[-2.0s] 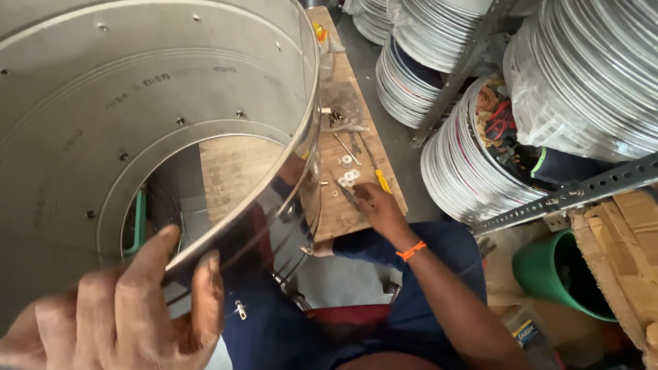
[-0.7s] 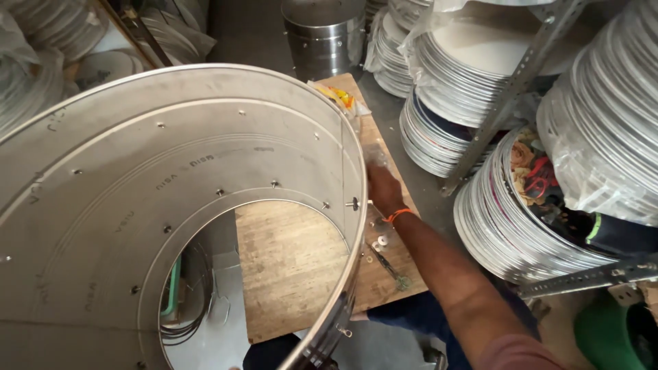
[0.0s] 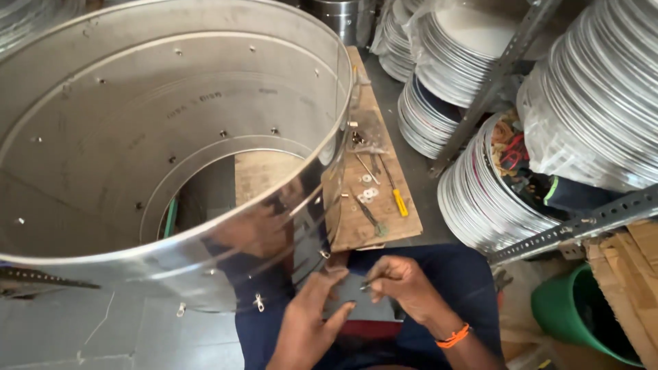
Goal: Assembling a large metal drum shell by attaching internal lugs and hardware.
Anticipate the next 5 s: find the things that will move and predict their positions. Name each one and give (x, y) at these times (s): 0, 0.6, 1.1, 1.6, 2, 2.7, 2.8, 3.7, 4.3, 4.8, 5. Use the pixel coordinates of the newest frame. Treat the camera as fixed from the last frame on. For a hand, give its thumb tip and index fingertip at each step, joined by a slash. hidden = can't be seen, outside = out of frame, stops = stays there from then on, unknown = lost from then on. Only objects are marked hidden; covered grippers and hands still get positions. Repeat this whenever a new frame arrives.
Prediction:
small dark metal nut: (363, 288) (356, 293) (359, 290) (358, 289) (356, 292) (358, 294) (356, 293) (355, 294) (353, 291) (354, 293) (348, 291)
left hand: (350, 304)/(343, 272) (358, 302)/(350, 290) (363, 303)/(355, 285) (363, 301)/(355, 284) (360, 304)/(355, 288) (361, 304)/(357, 292) (359, 302)/(355, 291) stops
right hand: (374, 284)/(372, 280) (370, 288)/(369, 283) (380, 282)/(376, 281) (371, 290)/(370, 282) (372, 298)/(370, 285) (372, 298)/(369, 287) (373, 298)/(369, 283) (372, 293)/(368, 288) (369, 294)/(364, 286) (368, 293)/(363, 273) (373, 291)/(371, 285)

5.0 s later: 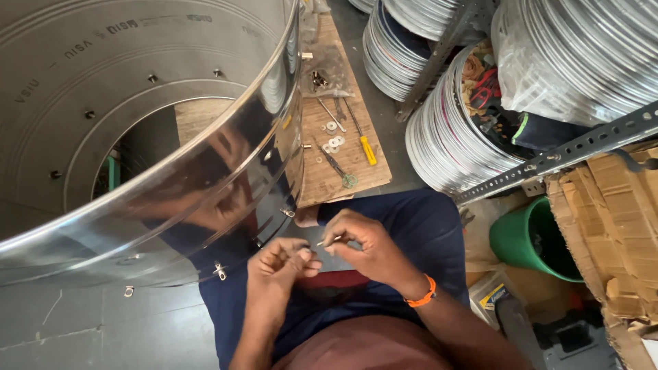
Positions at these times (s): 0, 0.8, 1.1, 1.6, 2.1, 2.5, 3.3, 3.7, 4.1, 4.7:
metal eye bolt lug: (327, 243) (339, 142) (335, 140) (341, 170) (349, 215) (350, 217) (326, 227) (328, 207) (287, 161) (274, 161)
small dark metal nut: (307, 250) hidden hidden hidden hidden hidden hidden hidden (288, 273) (286, 277)
white round washer: (333, 143) hidden hidden (349, 137) (325, 227) (310, 225) (323, 226) (328, 210) (289, 165) (268, 160)
left hand: (308, 253)/(310, 247) (304, 279)/(310, 288) (309, 278)/(315, 288) (308, 274)/(313, 281) (321, 232)/(323, 231) (307, 230)/(308, 236) (317, 233)/(311, 234) (296, 243)/(302, 240) (287, 274)/(294, 263) (275, 298)/(273, 267)
right hand: (331, 248)/(329, 242) (342, 148)/(332, 135) (336, 145)/(329, 138) (349, 131)/(353, 136) (331, 222)/(332, 223) (353, 226)/(341, 191) (335, 234)/(335, 224) (338, 213)/(337, 210) (299, 173)/(305, 163) (278, 170)/(284, 162)

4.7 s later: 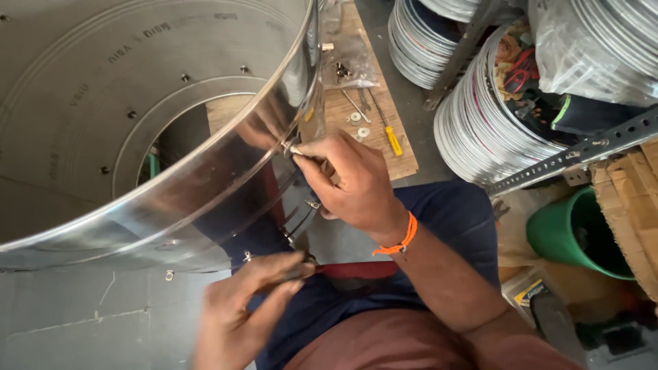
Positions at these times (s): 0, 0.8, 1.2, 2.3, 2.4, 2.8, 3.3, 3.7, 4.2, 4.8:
metal eye bolt lug: (294, 150) (272, 148) (275, 149) (287, 141) (285, 141) (290, 146) (289, 146) (278, 139) stops
white round washer: (288, 149) (269, 147) (271, 149) (282, 140) (280, 141) (282, 142) (281, 143) (272, 138) (278, 145) hidden
left hand: (297, 284)/(295, 254) (251, 80)/(267, 80) (258, 96)/(270, 95) (273, 139)/(289, 103) (274, 142)/(281, 104) (278, 138)/(283, 118) (271, 128)/(274, 112) (272, 135)/(278, 110) (277, 147)/(275, 117) (275, 143)/(262, 120)
right hand: (298, 159)/(304, 150) (275, 158)/(284, 147) (276, 159)/(285, 150) (287, 157)/(296, 138) (283, 152)/(302, 148) (286, 150)/(295, 148) (283, 164)/(302, 138) (279, 152)/(298, 139) (282, 159)/(300, 148) (281, 152)/(300, 140)

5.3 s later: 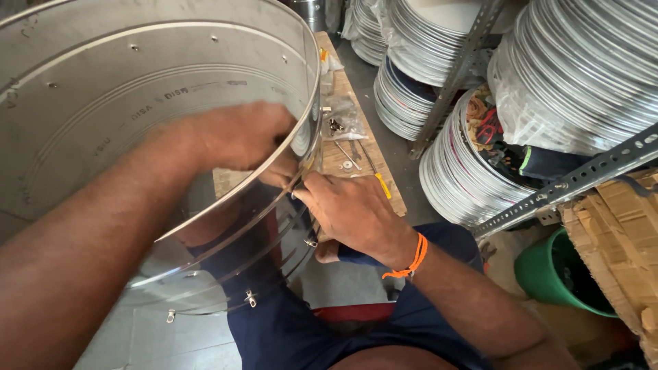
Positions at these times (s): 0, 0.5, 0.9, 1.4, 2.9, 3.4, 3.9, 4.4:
metal eye bolt lug: (298, 187) (299, 187) (296, 188) (301, 187) (310, 186) (315, 183) (311, 183) (310, 185)
left hand: (297, 179)/(291, 155) (292, 198)/(291, 185) (296, 181)/(286, 164) (292, 190)/(286, 185) (295, 189)/(296, 159) (293, 190)/(298, 172) (297, 185)/(288, 164) (294, 197)/(285, 171)
right hand: (296, 198)/(317, 190) (297, 198)/(316, 189) (295, 200)/(314, 190) (302, 187)/(314, 194) (312, 200)/(323, 185) (320, 183)/(322, 201) (311, 185)/(322, 187) (304, 208)/(321, 186)

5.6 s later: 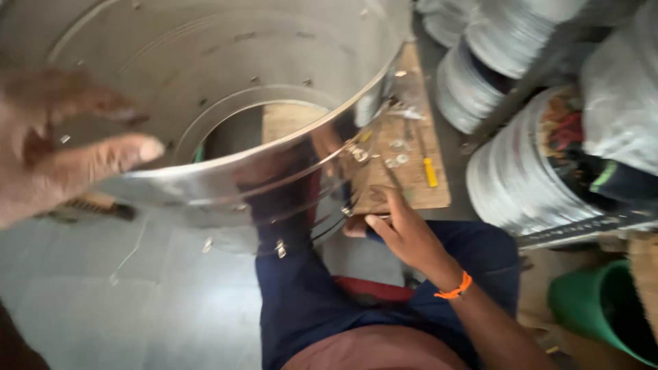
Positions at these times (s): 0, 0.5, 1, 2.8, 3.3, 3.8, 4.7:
large steel drum shell: (221, 108) (235, 110) (252, 100) hidden hidden (226, 76) (215, 89)
metal eye bolt lug: hidden hidden hidden hidden hidden (400, 115) (372, 246)
left hand: (150, 145)/(140, 114) (218, 188)/(159, 186) (261, 165)/(239, 171) unknown
right hand: (369, 219)/(372, 188) (362, 211)/(385, 168) (379, 180)/(385, 148) (378, 114)/(382, 101) (374, 119)/(381, 110) (402, 121)/(400, 119) (384, 244)/(380, 244)

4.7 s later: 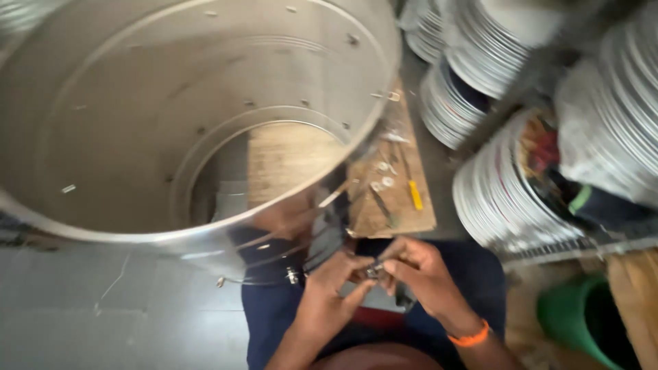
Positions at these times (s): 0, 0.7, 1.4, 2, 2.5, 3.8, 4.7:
metal eye bolt lug: (376, 268) (376, 266) (377, 260) (389, 255) (382, 261) (382, 265) (416, 226)
small dark metal nut: (371, 271) (368, 270) (371, 263) (385, 256) (377, 262) (365, 269) hidden
left hand: (371, 282)/(367, 260) (368, 283)/(364, 266) (369, 276)/(364, 261) (375, 278)/(368, 263) (372, 278)/(367, 262) (370, 278)/(368, 268) (350, 283)/(358, 284)
right hand: (387, 265)/(383, 265) (382, 272)/(378, 261) (389, 267)/(388, 256) (410, 251)/(404, 242) (392, 263)/(392, 254) (386, 270)/(383, 250) (416, 233)/(409, 224)

